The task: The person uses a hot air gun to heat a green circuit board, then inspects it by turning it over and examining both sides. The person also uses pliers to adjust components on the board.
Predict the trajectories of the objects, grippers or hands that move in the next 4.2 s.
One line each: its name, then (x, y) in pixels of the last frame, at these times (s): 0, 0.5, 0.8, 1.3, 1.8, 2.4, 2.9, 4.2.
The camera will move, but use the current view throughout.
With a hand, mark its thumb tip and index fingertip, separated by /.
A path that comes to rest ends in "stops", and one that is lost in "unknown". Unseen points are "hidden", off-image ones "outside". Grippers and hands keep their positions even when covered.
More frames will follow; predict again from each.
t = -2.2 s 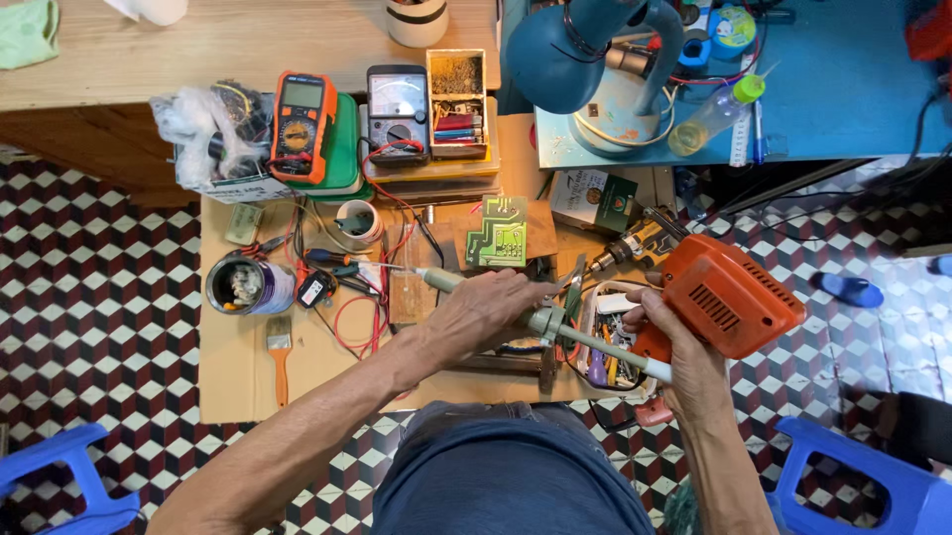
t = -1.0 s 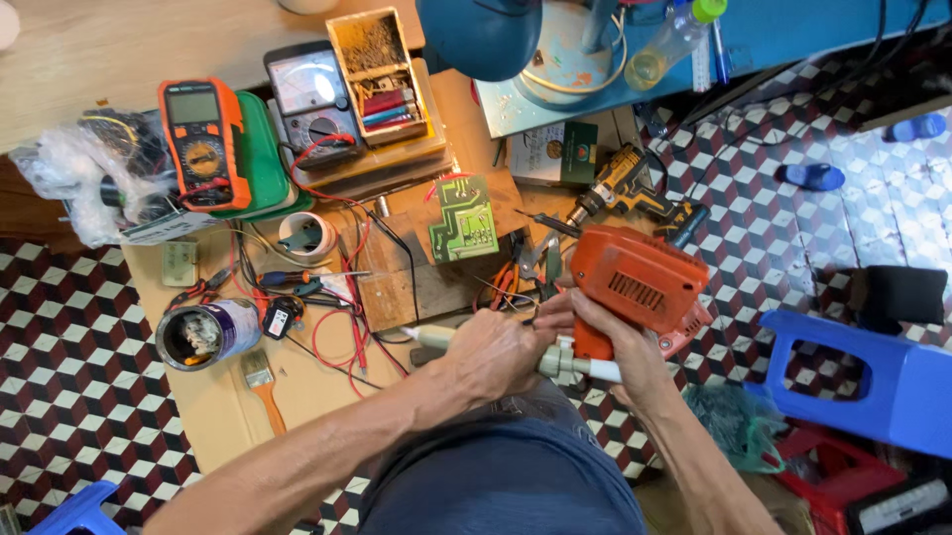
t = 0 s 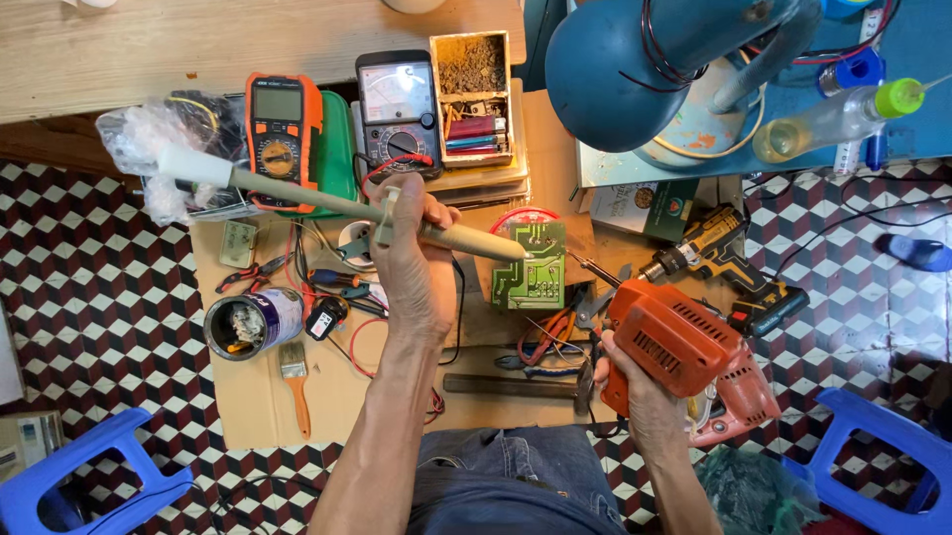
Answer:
long grey-green desoldering pump with white cap: (387, 218) (387, 208) (399, 214) (409, 219) stops
orange soldering gun: (666, 339) (641, 324) (635, 323) (621, 315) stops
left hand: (415, 183)/(410, 178) (417, 172)/(408, 181) (425, 181)/(418, 187) (436, 186)/(431, 195) (438, 193)/(432, 200) (439, 195)/(432, 201) (440, 197)/(433, 203) (439, 188)/(432, 194)
right hand: (613, 345)/(611, 334) (592, 336)/(593, 325) (589, 333)/(589, 325) (574, 323)/(575, 316) stops

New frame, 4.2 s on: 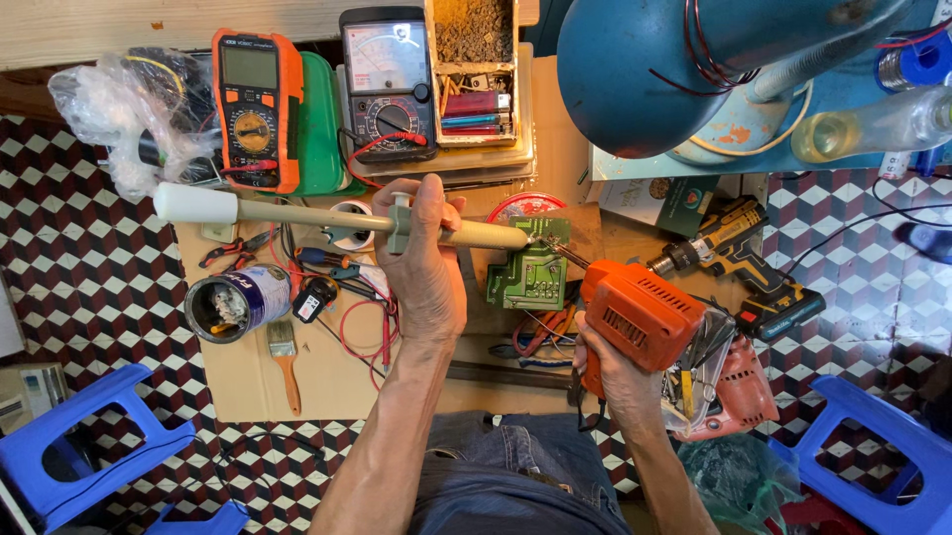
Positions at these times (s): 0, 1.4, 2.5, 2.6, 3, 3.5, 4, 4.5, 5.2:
long grey-green desoldering pump with white cap: (397, 226) (397, 226) (403, 218) (403, 218) (413, 213) (461, 213) (453, 220) (319, 249) (435, 245)
orange soldering gun: (637, 318) (637, 315) (636, 313) (636, 313) (636, 314) (636, 314) (635, 311) (729, 394) (683, 384)
left hand: (429, 188)/(421, 193) (429, 187)/(419, 192) (435, 181)/(424, 184) (437, 180)/(426, 185) (448, 179)/(436, 182) (507, 187)/(486, 183) (503, 191)/(480, 192) (365, 216)/(330, 194) (456, 253)/(430, 228)
right hand: (585, 326)/(582, 323) (587, 323)/(585, 320) (585, 321)/(582, 319) (583, 322)/(583, 318) (586, 321)/(585, 315) (584, 319)/(581, 317) (586, 319)/(585, 305) (668, 382)/(674, 365) (679, 404)/(723, 407)

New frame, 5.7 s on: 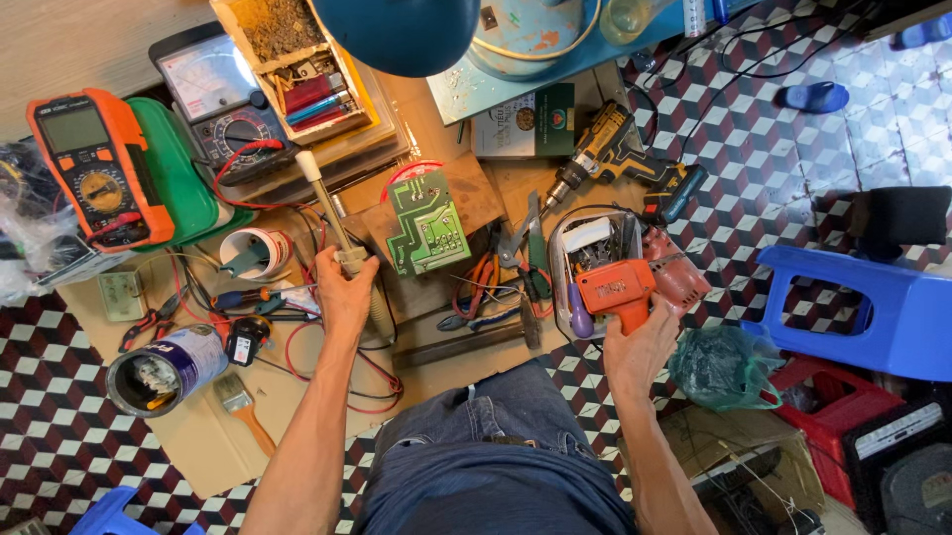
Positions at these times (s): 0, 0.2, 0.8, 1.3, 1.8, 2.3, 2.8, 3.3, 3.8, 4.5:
left hand: (374, 260)/(338, 247) (376, 263)/(339, 248) (401, 266)/(349, 229) (445, 243)/(379, 188) (445, 242)/(381, 188) (441, 243)/(383, 189) (443, 244)/(384, 188) (441, 238)/(383, 187) stops
right hand: (614, 318)/(656, 295) (522, 313)/(528, 294) (500, 285)/(499, 274) (445, 216)/(441, 216) (443, 223)/(440, 225) (438, 218)/(453, 235) (441, 218)/(448, 251) (441, 224)/(454, 246) (452, 216)/(453, 236) (456, 207)/(447, 208)

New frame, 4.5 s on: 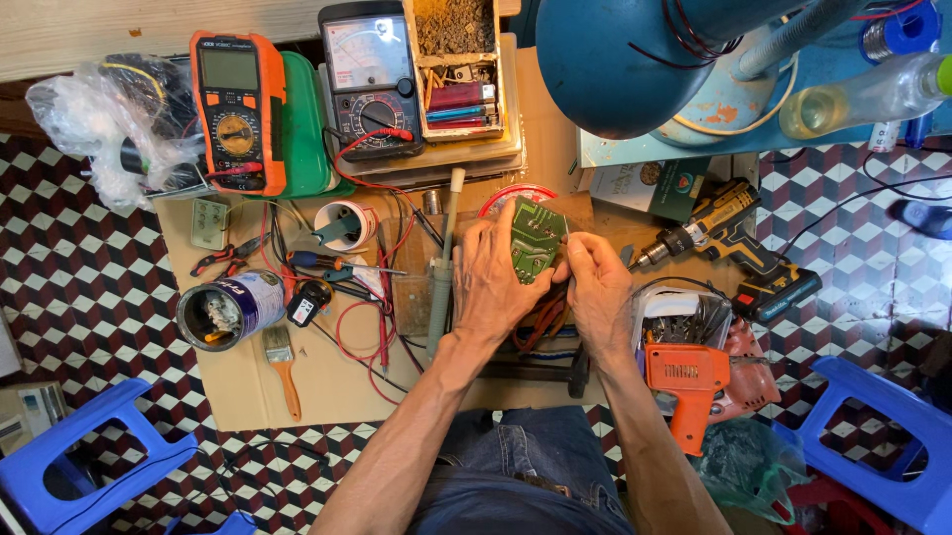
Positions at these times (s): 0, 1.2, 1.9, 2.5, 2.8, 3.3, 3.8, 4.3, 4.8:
right hand: (575, 244)/(562, 239) (572, 261)/(567, 256) (577, 241)/(581, 238) (570, 240)/(573, 240) stops

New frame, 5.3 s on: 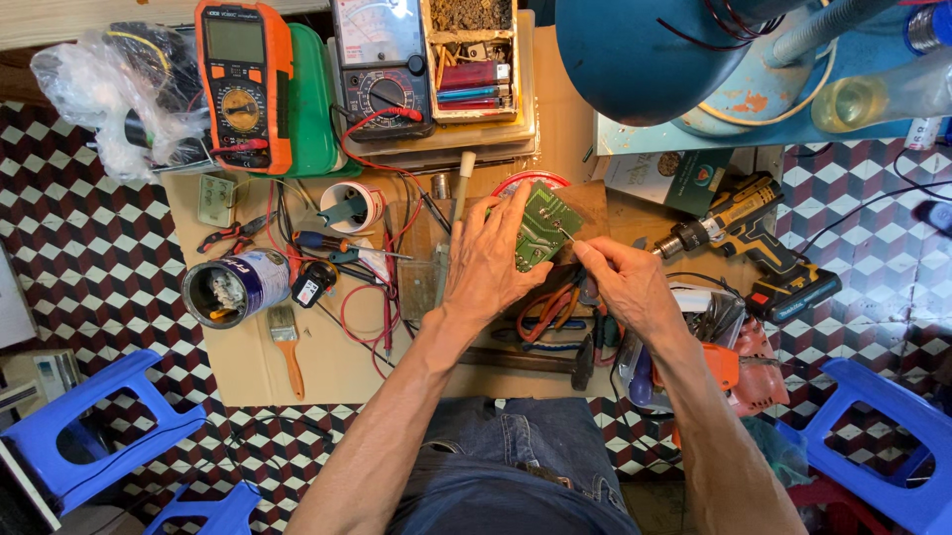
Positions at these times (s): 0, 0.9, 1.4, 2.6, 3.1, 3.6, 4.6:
long grey-green desoldering pump with white cap: (445, 253) (455, 255) (428, 284) (667, 462) (432, 329) (326, 294) (279, 306)
orange soldering gun: (714, 366) (714, 366) (714, 366) (714, 366) (714, 366) (761, 385) outside
green circuit board: (540, 227) (525, 198) stops
left hand: (547, 272)/(523, 180) (459, 266)/(433, 242) (444, 301)/(418, 279) (689, 421)/(719, 411) (486, 302)/(458, 272) (340, 246)/(365, 241) (289, 278)/(315, 280)
right hand: (583, 248)/(574, 259) (618, 311)/(639, 284) (676, 371)/(658, 335) (794, 469)/(717, 418) (750, 364)/(801, 345) (740, 408)/(811, 388) outside/(495, 18)

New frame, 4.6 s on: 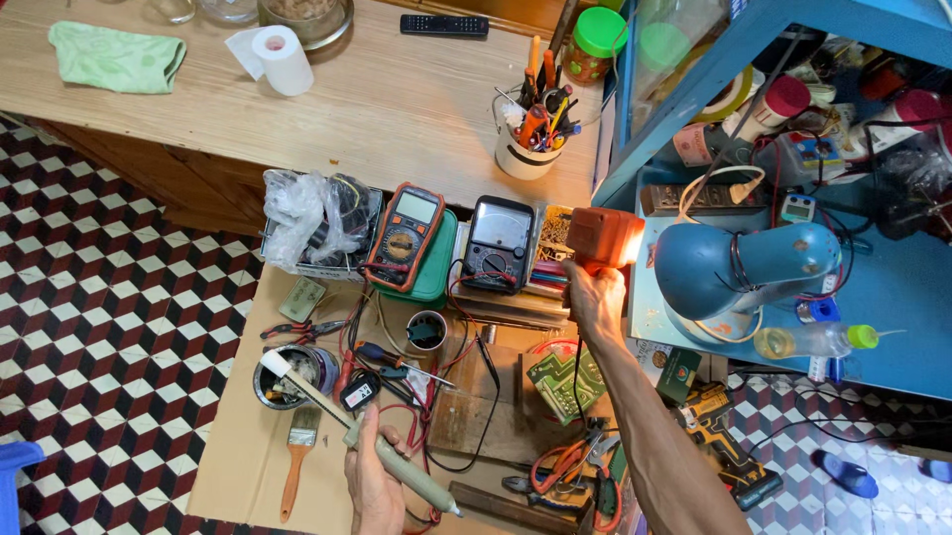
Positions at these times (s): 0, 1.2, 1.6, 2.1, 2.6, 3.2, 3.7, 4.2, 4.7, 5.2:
long grey-green desoldering pump with white cap: (361, 432) (374, 416) (437, 384) (457, 388) (499, 385) (435, 380) (440, 377) (457, 373) (475, 366) (494, 350)
orange soldering gun: (604, 241) (659, 378) outside outside outside outside outside outside outside outside
left hand: (366, 411)/(377, 420) (391, 402)/(395, 393) (460, 371)/(459, 359) (479, 372)/(477, 360) (521, 365)/(515, 370) (456, 360)/(452, 365) (467, 357)/(458, 349) (486, 350)/(476, 353) (506, 345)/(497, 341) (524, 331)/(507, 336)
right hand: (567, 261)/(562, 284) (594, 385)/(606, 362) outside/(638, 530) outside outside outside outside outside outside outside

